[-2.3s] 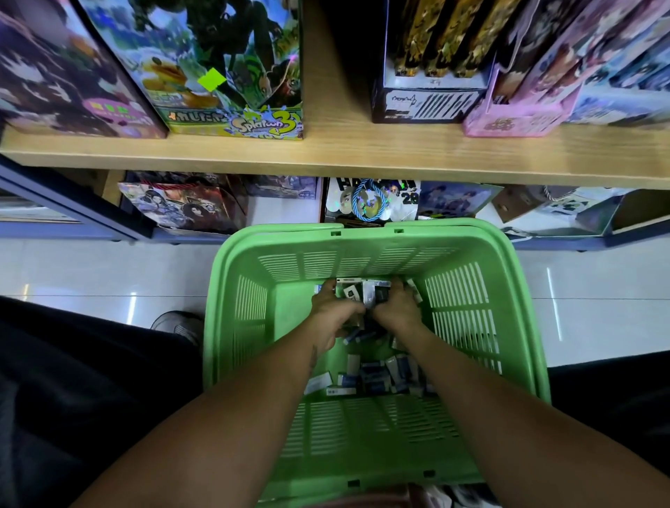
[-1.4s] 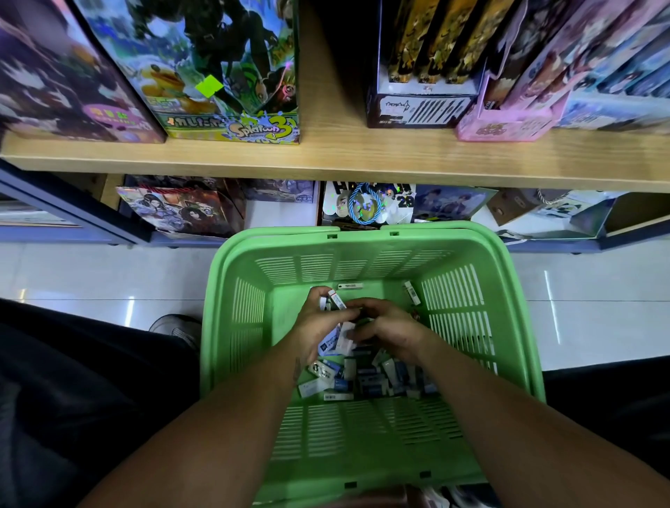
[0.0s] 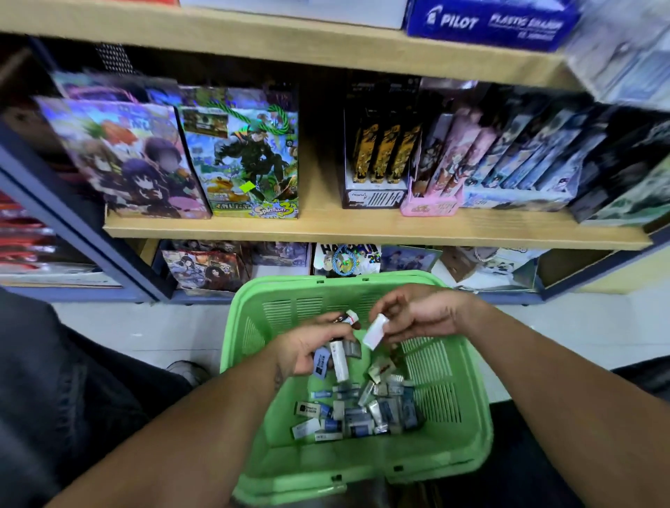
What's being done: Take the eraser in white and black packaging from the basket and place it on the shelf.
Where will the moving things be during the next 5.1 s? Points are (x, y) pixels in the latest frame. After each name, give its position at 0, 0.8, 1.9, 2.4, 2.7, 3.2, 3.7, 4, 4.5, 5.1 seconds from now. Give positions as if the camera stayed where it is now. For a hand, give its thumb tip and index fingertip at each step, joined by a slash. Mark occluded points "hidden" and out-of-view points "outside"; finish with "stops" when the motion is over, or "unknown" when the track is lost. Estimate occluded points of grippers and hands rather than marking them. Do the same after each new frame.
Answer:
white pastel eraser: (376, 331) (401, 238) hidden hidden hidden hidden hidden hidden hidden hidden
navy and white Pilot eraser: (347, 318) (355, 205) outside outside outside outside outside outside outside outside
small grey eraser: (352, 348) (360, 250) outside outside outside outside outside outside outside outside
pale blue eraser with black label: (321, 361) (313, 264) outside outside outside outside outside outside outside (391, 19)
pastel green eraser: hidden (332, 250) outside outside outside outside outside outside outside outside
left hand: (360, 341)/(353, 316) (366, 235)/(377, 205) outside outside outside outside outside outside outside outside
right hand: (387, 329)/(372, 319) (417, 248)/(414, 221) outside outside outside outside outside outside outside outside

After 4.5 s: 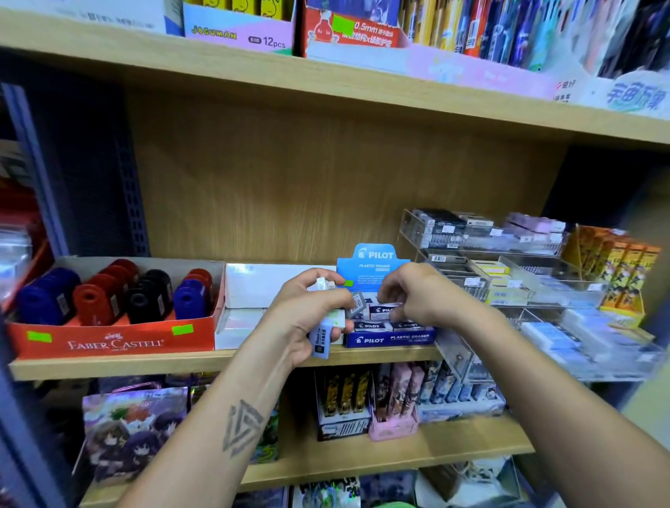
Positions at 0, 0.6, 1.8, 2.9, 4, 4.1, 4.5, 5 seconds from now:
small grey eraser: (358, 305) (369, 316) (344, 297) (524, 219) hidden hidden hidden hidden
white eraser with barcode: hidden hidden hidden hidden (469, 205) (469, 211) (486, 219) (480, 210)
small pale eraser: (321, 285) (339, 296) (305, 284) hidden hidden hidden (454, 196) (458, 189)
pale blue eraser with black label: (321, 341) (335, 354) (296, 345) (434, 247) (439, 237) (439, 239) (447, 240) (444, 234)
pastel green eraser: (335, 318) (350, 332) (308, 322) (445, 229) (449, 220) (450, 222) (458, 223) (457, 216)
left hand: (353, 306)/(347, 284) (367, 320)/(362, 298) (328, 304)/(329, 281) (461, 220)/(456, 209) (467, 213)/(474, 212) (468, 211)/(474, 215) (474, 217)/(469, 209) (472, 209)/(471, 207)
right hand: (391, 316)/(380, 302) (427, 315)/(406, 319) (353, 295)/(347, 281) (516, 220)/(514, 214) (475, 214)/(464, 196) (480, 219)/(475, 201) (496, 230)/(503, 219) (479, 213)/(483, 207)

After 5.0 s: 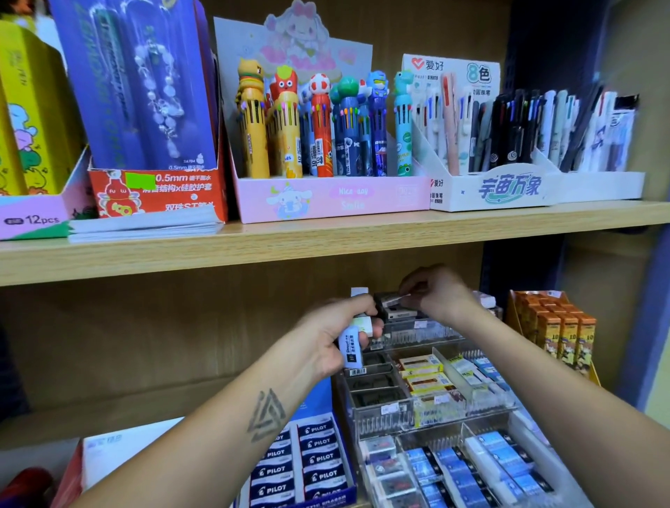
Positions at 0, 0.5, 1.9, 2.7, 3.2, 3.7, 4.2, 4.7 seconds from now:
small pale eraser: (359, 293) (371, 310) (472, 345) hidden hidden hidden hidden hidden
pale blue eraser with black label: (351, 349) (343, 364) (445, 400) (488, 463) (469, 431) (483, 374) (451, 379) (428, 383)
pastel green eraser: (362, 325) (358, 341) (459, 385) (506, 441) (466, 395) (425, 379) (409, 336) (391, 348)
left hand: (377, 315)/(376, 311) (375, 334)/(380, 325) (495, 372)/(476, 359) (513, 414)/(525, 426) (457, 385)/(476, 384) (422, 341)/(420, 343) (411, 324)/(421, 322) (394, 327)/(399, 325)
right hand: (399, 302)/(399, 297) (381, 307)/(371, 294) (480, 348)/(481, 345) (561, 439)/(538, 428) (504, 438)/(505, 392) (492, 388)/(485, 365) (449, 316)/(433, 313) (427, 377)/(419, 365)

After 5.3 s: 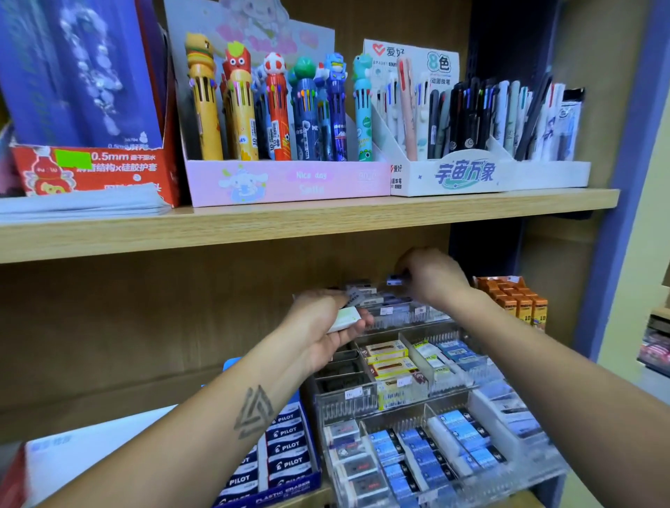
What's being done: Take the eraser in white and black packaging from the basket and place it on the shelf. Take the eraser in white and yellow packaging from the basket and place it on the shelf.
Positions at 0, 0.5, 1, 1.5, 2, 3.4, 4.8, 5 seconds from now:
pastel green eraser: (344, 318) (342, 322) (351, 320) (337, 326) (350, 353) (152, 499) hidden hidden
left hand: (349, 296)/(355, 295) (344, 311)/(349, 308) (359, 315)/(365, 302) (344, 304)/(361, 305) (340, 306)/(377, 331) outside/(105, 504) outside outside
right hand: (406, 285)/(399, 277) (403, 278)/(378, 268) (410, 285)/(405, 276) (399, 294)/(388, 291) (360, 368)/(345, 346) (170, 474)/(158, 472) outside outside

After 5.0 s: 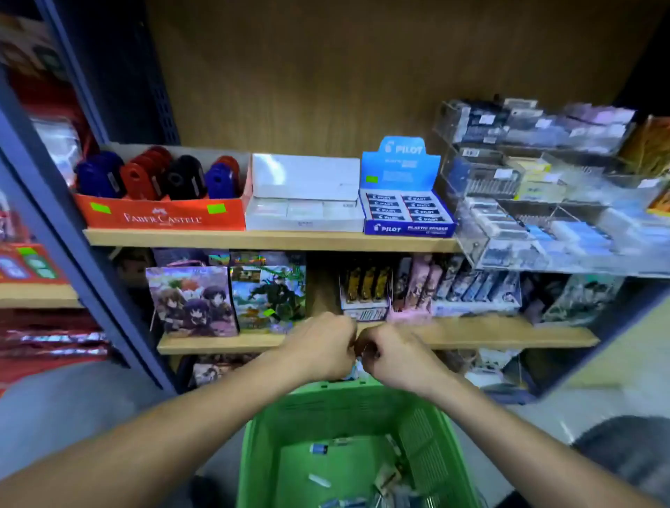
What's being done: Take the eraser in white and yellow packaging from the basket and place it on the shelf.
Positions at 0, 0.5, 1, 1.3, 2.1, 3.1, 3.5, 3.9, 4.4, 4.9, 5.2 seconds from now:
white and yellow eraser: (387, 479) (387, 479) (387, 479) (387, 479) (387, 479) (387, 479) (387, 479) (387, 479) (370, 467) (377, 481) (346, 486)
left hand: (345, 355)/(347, 348) (327, 487)/(325, 479) outside outside outside/(326, 492) (343, 473)/(334, 488) (342, 467)/(344, 485) (341, 476)/(342, 476) (343, 492)/(340, 478) outside/(324, 488) (336, 499)/(323, 488)
right hand: (370, 363)/(361, 357) (382, 473)/(379, 465) outside (380, 492)/(389, 485) outside/(368, 494) (351, 492)/(349, 467) outside/(330, 466) (340, 495)/(337, 479) (377, 484)/(369, 456) (381, 496)/(387, 481) (351, 499)/(358, 487)

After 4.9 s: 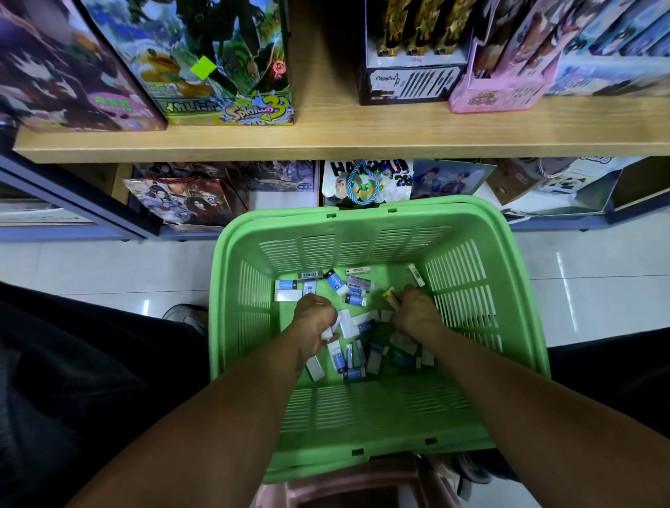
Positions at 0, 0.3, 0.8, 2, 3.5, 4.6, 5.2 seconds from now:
white and yellow eraser: (393, 300) (358, 303) (372, 294) (424, 271) hidden hidden hidden
bunch of white erasers: (330, 330) (336, 327) (348, 323) (364, 263) hidden hidden hidden
left hand: (329, 332)/(333, 309) (347, 319)/(332, 307) (348, 328)/(354, 315) (385, 281)/(387, 251) unknown
right hand: (397, 316)/(405, 302) (363, 319)/(371, 306) (359, 312)/(359, 311) (414, 279)/(403, 255) unknown

